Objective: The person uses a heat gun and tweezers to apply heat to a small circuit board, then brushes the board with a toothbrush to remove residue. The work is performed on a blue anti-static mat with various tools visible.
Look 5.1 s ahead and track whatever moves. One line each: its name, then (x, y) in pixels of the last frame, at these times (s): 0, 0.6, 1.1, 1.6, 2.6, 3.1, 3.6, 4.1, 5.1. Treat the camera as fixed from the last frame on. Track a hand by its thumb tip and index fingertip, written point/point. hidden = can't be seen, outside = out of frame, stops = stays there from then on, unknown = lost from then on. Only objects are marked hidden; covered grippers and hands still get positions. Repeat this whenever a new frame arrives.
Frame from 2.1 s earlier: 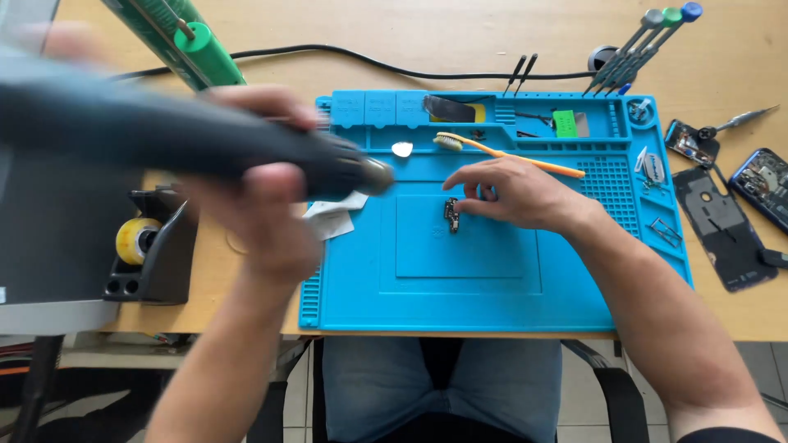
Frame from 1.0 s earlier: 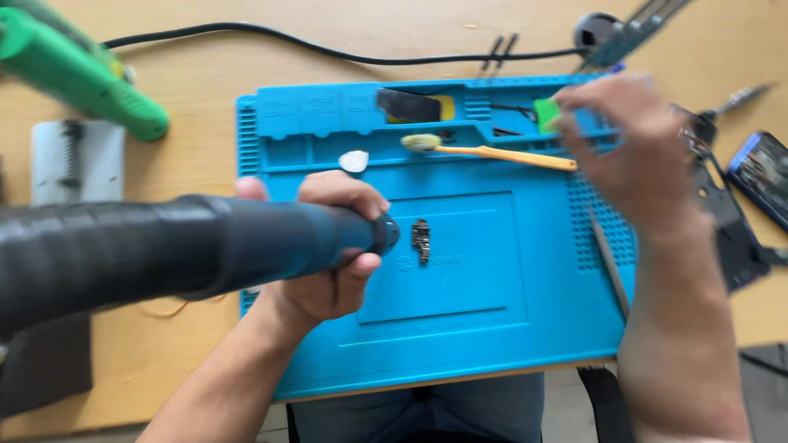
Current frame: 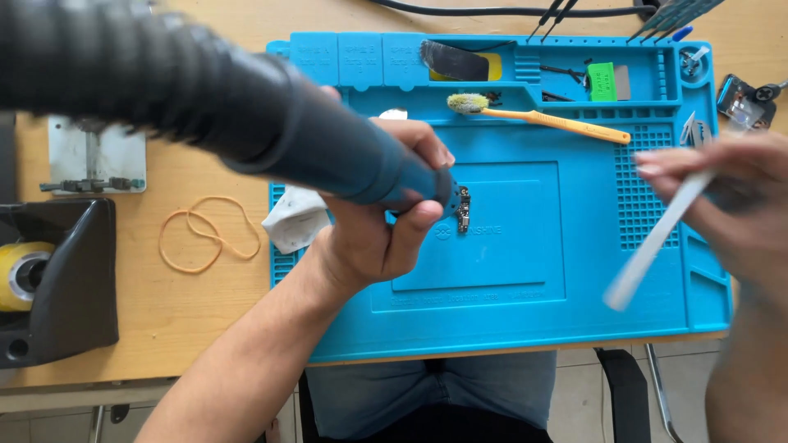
black and blue heat gun: (339, 150) (324, 176) (331, 164) (299, 175) (352, 144) (412, 119) (387, 160) (377, 123) (391, 129)
metal tweezers: (669, 221) (558, 109) (549, 108) (532, 317) (608, 136) (610, 114) (599, 127) (588, 136) (592, 151)
left hand: (433, 209)/(380, 137) (422, 192)/(416, 151) (420, 190)/(415, 144) (402, 195)/(399, 150) (435, 181)/(401, 104) (502, 154)/(485, 126) (470, 174)/(467, 146) (461, 154)/(459, 126) (464, 157)/(460, 126)
right hand: (674, 186)/(670, 154) (528, 129)/(510, 131) (519, 128)/(518, 123) (495, 300)/(506, 284) (588, 137)/(546, 143) (616, 111)/(572, 112) (560, 135)/(554, 119) (552, 145)/(544, 137) (535, 170)/(542, 157)

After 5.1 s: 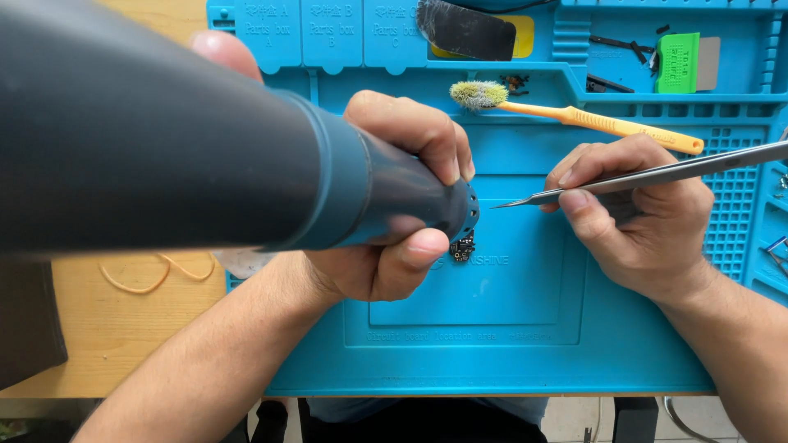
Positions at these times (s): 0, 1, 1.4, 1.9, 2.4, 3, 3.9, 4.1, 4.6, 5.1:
black and blue heat gun: (335, 178) (374, 199) (347, 185) (348, 185) (360, 190) (354, 177) (353, 174) (367, 194) (361, 184) (339, 184)
left hand: (439, 239)/(447, 165) (456, 262)/(469, 185) (445, 245)/(450, 165) (442, 245)/(451, 166) (449, 254)/(458, 179) (447, 247)/(453, 172) (450, 243)/(454, 169) (455, 255)/(464, 180) (446, 247)/(372, 112) (451, 245)/(449, 163)
right hand: (561, 193)/(573, 175) (560, 195)/(567, 180) (551, 202)/(558, 187) (541, 209)/(545, 189) (546, 207)/(549, 188) (545, 208)/(547, 190) (541, 215)/(541, 196) stops

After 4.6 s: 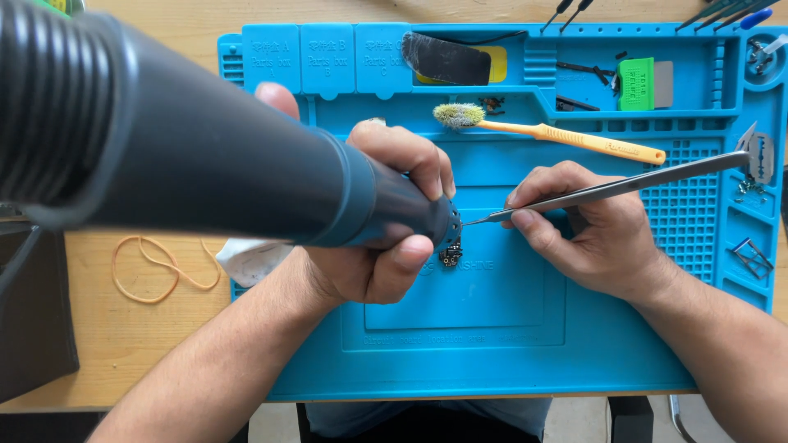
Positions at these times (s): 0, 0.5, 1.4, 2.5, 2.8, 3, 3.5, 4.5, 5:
black and blue heat gun: (350, 191) (330, 191) (325, 191) (324, 189) (347, 202) (354, 226) (337, 194) (334, 199) (331, 192)
left hand: (425, 245)/(358, 131) (425, 240)/(425, 172) (420, 241)/(386, 156) (419, 237)/(417, 164) (425, 256)/(388, 148) (433, 269)/(441, 199) (424, 246)/(429, 175) (425, 247)/(427, 179) (421, 239)/(377, 152)

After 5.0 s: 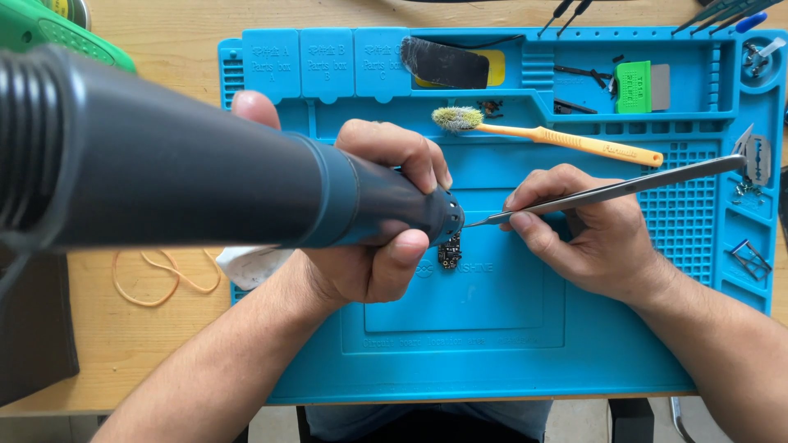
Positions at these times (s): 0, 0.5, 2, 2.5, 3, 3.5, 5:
black and blue heat gun: (330, 193) (357, 217) (277, 179) (320, 193) (335, 206) (343, 219) (352, 216)
left hand: (420, 240)/(376, 154) (433, 263)/(444, 198) (396, 228)/(397, 166) (416, 240)/(417, 176) (426, 250)/(427, 183) (428, 261)/(436, 198) (431, 263)/(440, 197)

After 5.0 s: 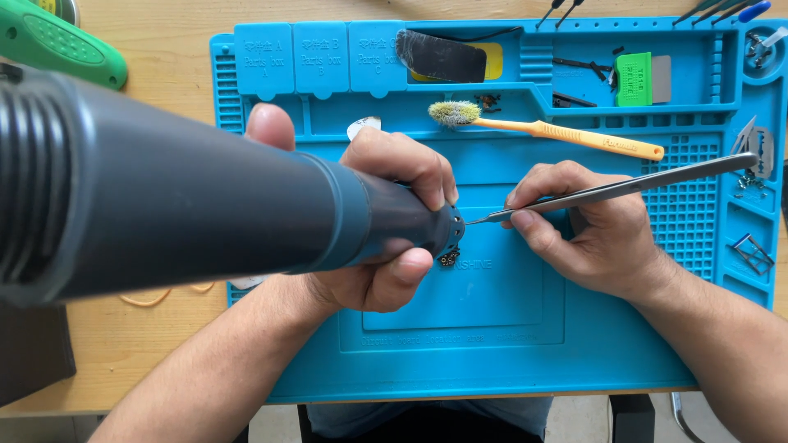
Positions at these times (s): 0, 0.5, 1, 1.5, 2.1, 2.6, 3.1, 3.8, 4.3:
black and blue heat gun: (345, 214) (326, 193) (306, 212) (221, 242) (247, 242) (281, 274) (272, 286) (310, 266) (251, 284)
metal tweezers: (612, 190) (611, 190) (612, 189) (606, 185) (599, 185) stops
left hand: (425, 262)/(435, 194) (416, 245)/(413, 163) (411, 255)/(417, 186) (376, 293)/(378, 199) (395, 273)/(362, 176) (410, 294)/(393, 201) (406, 304)/(386, 209) (417, 312)/(400, 204) (396, 300)/(377, 208)

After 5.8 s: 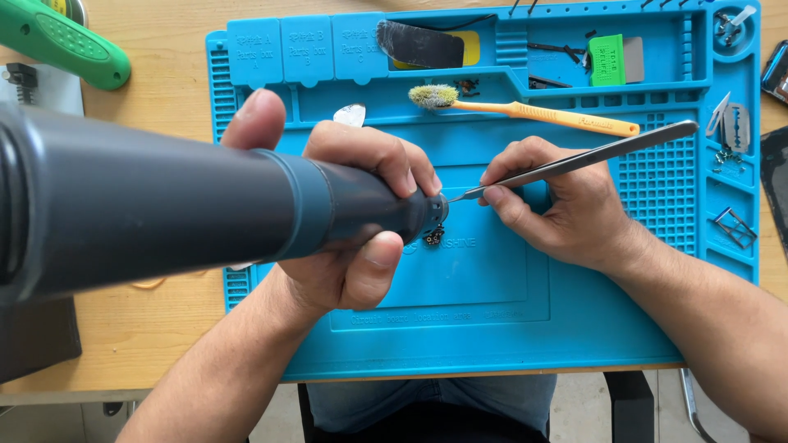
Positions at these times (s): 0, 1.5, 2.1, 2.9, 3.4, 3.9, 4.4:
black and blue heat gun: (305, 206) (302, 216) (296, 212) (277, 251) (285, 238) (282, 207) (294, 207)
left hand: (395, 239)/(394, 174) (396, 241)/(390, 178) (391, 237)/(386, 174) (389, 245)/(366, 163) (391, 238)/(351, 152) (386, 231)/(377, 162) (392, 232)/(389, 170)

